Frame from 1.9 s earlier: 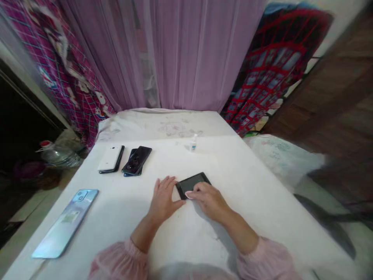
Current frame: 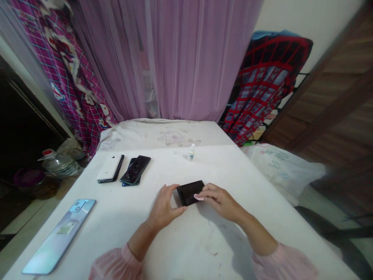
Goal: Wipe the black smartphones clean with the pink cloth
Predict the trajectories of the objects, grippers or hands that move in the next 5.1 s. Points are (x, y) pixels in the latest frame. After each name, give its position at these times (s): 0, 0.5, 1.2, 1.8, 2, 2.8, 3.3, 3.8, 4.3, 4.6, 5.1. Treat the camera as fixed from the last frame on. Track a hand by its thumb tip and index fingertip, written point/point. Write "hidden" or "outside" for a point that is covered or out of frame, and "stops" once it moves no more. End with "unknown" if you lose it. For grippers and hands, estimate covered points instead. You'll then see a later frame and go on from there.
black smartphone: (191, 193) (189, 198) (186, 202) (190, 200) (189, 198) (191, 191) (188, 188) (189, 186) (193, 197) stops
pink cloth: (199, 198) (205, 193) (188, 193) (206, 195) (206, 193) (175, 189) (201, 181) (205, 189) (215, 191) (212, 190) (201, 184)
left hand: (182, 206)/(180, 187) (183, 215)/(177, 191) (182, 215)/(179, 193) (176, 214)/(178, 194) (178, 208)/(178, 197) (172, 194)/(176, 195) (175, 194)/(177, 191) (174, 193)/(176, 191) (181, 210)/(184, 204) (186, 219)/(181, 197) (184, 214)/(180, 194)
right hand: (203, 197)/(195, 198) (204, 190)/(200, 189) (191, 195)/(186, 192) (207, 196)/(201, 192) (208, 197)/(203, 189) (177, 194)/(172, 186) (204, 185)/(198, 177) (204, 184)/(199, 185) (217, 187)/(213, 184) (215, 188)/(210, 184) (206, 188)/(200, 184)

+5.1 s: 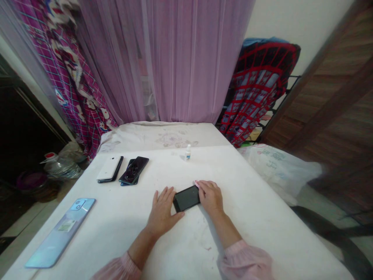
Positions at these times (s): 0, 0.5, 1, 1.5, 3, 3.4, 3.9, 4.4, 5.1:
black smartphone: (188, 198) (184, 200) (191, 194) (189, 201) (191, 196) (192, 201) (192, 201) (194, 201) (195, 208)
pink cloth: (197, 184) (182, 189) (174, 189) (198, 188) (207, 185) (204, 192) (186, 200) (184, 202) (210, 205)
left hand: (181, 212)/(177, 193) (176, 210)/(173, 195) (172, 208)/(172, 192) (177, 211)/(174, 196) (174, 202)/(177, 193) (178, 208)/(180, 202) (180, 208)/(182, 204) (180, 208)/(183, 205) (180, 214)/(187, 211)
right hand: (202, 187)/(196, 183) (186, 192)/(180, 191) (174, 191)/(173, 193) (200, 188)/(197, 189) (210, 186)/(205, 183) (208, 196)/(201, 190) (193, 205)/(185, 198) (191, 207)/(183, 200) (217, 210)/(208, 202)

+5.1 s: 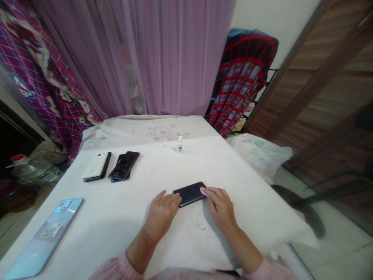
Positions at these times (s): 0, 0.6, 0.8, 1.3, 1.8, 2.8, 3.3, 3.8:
pink cloth: (203, 191) (202, 191) (199, 185) (189, 184) (186, 188) (180, 191) (177, 200) (203, 193)
left hand: (176, 202)/(182, 199) (182, 207)/(180, 188) (180, 206)/(181, 189) (178, 202)/(172, 179) (178, 202)/(171, 175) stops
right hand: (209, 194)/(201, 188) (207, 194)/(198, 191) (202, 186)/(195, 185) (193, 185)/(186, 184) (189, 189)/(183, 188) (182, 192)/(178, 192) (178, 203)/(174, 204) (209, 195)/(199, 195)

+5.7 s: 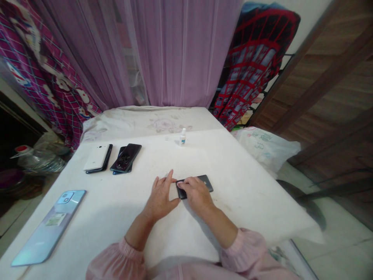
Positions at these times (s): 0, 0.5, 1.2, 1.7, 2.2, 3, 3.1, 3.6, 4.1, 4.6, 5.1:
black smartphone: (195, 185) (195, 186) (195, 186) (195, 186) (194, 185) (193, 185) (195, 185) (192, 185) (192, 184) (193, 178) (191, 171)
pink cloth: (180, 184) (185, 197) (207, 189) (198, 193) (203, 174) (197, 178) (205, 173) (198, 170) (187, 181) (210, 179) (179, 174)
left hand: (175, 198)/(173, 170) (172, 196)/(180, 179) (171, 196)/(184, 184) (171, 196)/(184, 184) (171, 196)/(183, 184) (187, 195)/(183, 175) (187, 195)/(183, 175) (187, 195)/(182, 174) (186, 198)/(182, 178) (183, 188)/(183, 183) (175, 181)/(177, 178)
right hand: (182, 187)/(177, 186) (184, 201)/(178, 200) (210, 192)/(201, 190) (200, 197)/(193, 196) (207, 176)/(198, 175) (200, 180)/(192, 179) (208, 175)/(199, 174) (204, 172)/(195, 171) (193, 182)/(185, 181) (211, 173)/(205, 169) (183, 177)/(175, 174)

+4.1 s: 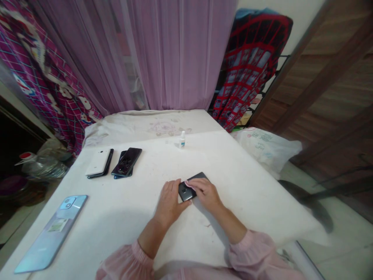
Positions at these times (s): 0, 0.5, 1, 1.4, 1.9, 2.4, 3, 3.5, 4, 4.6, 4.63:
black smartphone: (193, 187) (194, 180) (191, 173) (189, 178) (186, 181) (188, 185) (178, 183) (185, 188) (185, 188) (188, 186) (189, 186)
pink cloth: (188, 184) (211, 181) (180, 177) (202, 162) (208, 176) (216, 173) (215, 174) (208, 183) (191, 172) (207, 183) (207, 181)
left hand: (187, 201)/(183, 181) (183, 190)/(183, 185) (176, 183)/(178, 181) (175, 183)/(178, 183) (173, 183)/(171, 178) (182, 195)/(187, 178) (200, 198)/(192, 180) (183, 202)/(176, 184) (183, 198)/(178, 181) (181, 198)/(180, 178) (182, 197)/(182, 177)
right hand: (193, 184)/(186, 184) (211, 175)/(206, 171) (184, 179)/(176, 176) (206, 165)/(197, 163) (209, 171)/(205, 168) (214, 167)/(213, 164) (216, 170)/(214, 165) (206, 175)/(203, 174) (191, 172)/(187, 172) (207, 177)/(204, 177) (207, 175)/(204, 175)

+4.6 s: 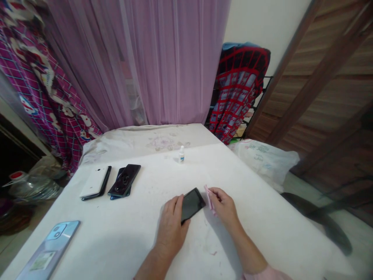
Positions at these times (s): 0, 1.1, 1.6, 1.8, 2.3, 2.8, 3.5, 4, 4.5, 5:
pink cloth: (210, 199) (205, 197) (178, 205) (201, 198) (184, 200) (204, 190) (199, 192) (197, 189) (200, 195) (204, 203)
left hand: (184, 218)/(183, 195) (173, 211)/(177, 208) (175, 214)/(181, 209) (176, 213)/(180, 208) (176, 213)/(180, 207) (172, 208)/(172, 200) (185, 218)/(182, 199) (183, 218)/(182, 199) (181, 217)/(180, 196) (182, 218)/(179, 196)
right hand: (209, 192)/(206, 192) (202, 197)/(198, 195) (184, 209)/(176, 204) (205, 201)/(198, 196) (190, 205)/(183, 200) (204, 187)/(199, 185) (204, 197)/(195, 194) (201, 190)/(194, 190) (204, 196)/(196, 195) (210, 207)/(201, 203)

